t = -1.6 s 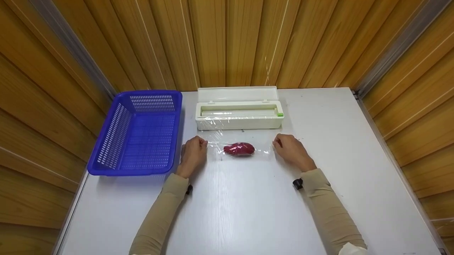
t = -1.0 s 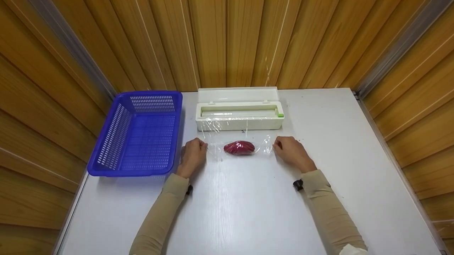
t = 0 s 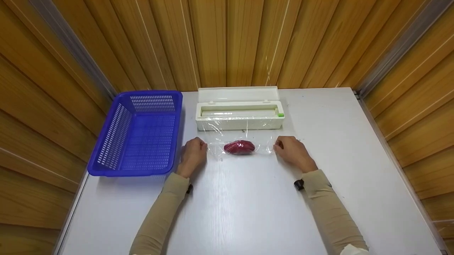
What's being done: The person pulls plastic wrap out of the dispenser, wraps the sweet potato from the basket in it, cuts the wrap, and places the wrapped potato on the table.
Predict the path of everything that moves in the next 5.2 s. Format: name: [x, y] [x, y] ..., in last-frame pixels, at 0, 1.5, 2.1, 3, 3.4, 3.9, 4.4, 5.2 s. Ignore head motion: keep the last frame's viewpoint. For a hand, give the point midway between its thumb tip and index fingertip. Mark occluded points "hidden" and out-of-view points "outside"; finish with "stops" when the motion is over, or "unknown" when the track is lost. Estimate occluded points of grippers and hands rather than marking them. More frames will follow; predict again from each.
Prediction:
clear plastic wrap sheet: [240, 139] [220, 136] stops
left hand: [208, 148] [220, 137] [231, 133] [239, 131] [243, 129] [248, 129] [263, 125] [281, 117]
right hand: [279, 149] [284, 134] [284, 126] [284, 116] stops

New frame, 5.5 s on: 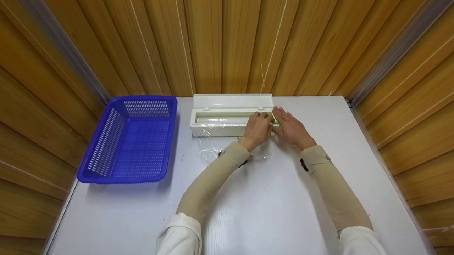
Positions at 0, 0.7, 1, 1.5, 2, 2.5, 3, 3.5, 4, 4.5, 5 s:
left hand: [276, 125] [279, 122] [278, 123] [276, 124] [275, 124] [274, 125] [269, 124] [267, 124] [263, 124] [261, 125] [258, 124]

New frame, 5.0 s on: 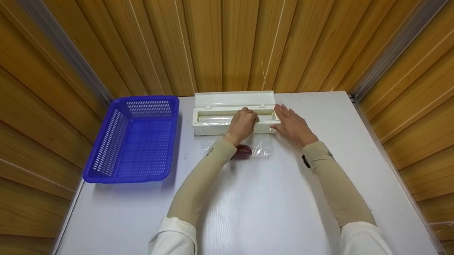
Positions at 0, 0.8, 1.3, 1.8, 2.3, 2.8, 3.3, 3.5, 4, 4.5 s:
left hand: [260, 122] [253, 122] [252, 122] [251, 122] [243, 123] [242, 122] [239, 122] [237, 122] [233, 122] [227, 122]

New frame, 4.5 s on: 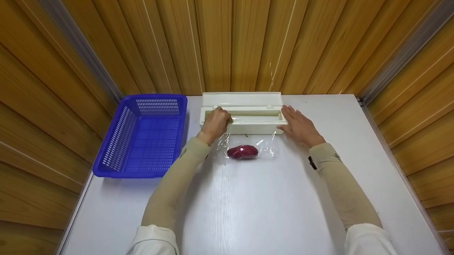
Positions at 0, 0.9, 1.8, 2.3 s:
left hand: [234, 122] [230, 123] [222, 123] [219, 123]

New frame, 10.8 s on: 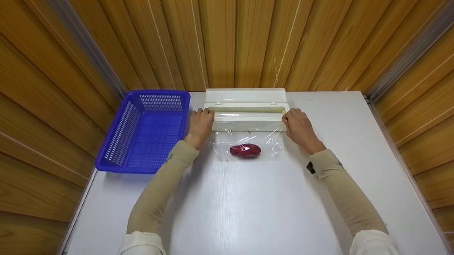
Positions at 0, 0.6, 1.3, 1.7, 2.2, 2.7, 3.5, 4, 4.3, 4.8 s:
clear plastic wrap sheet: [247, 140] [247, 140] [247, 140] [247, 139] [247, 139] [247, 140] [248, 142] [248, 144] [249, 145] [249, 149]
left hand: [213, 120] [216, 119] [214, 119] [213, 121] [214, 124] [213, 128] [214, 126] [213, 128] [212, 132] [211, 140]
right hand: [288, 121] [288, 121] [289, 121] [289, 122] [288, 122] [289, 123] [292, 127] [294, 129] [295, 133] [295, 142]

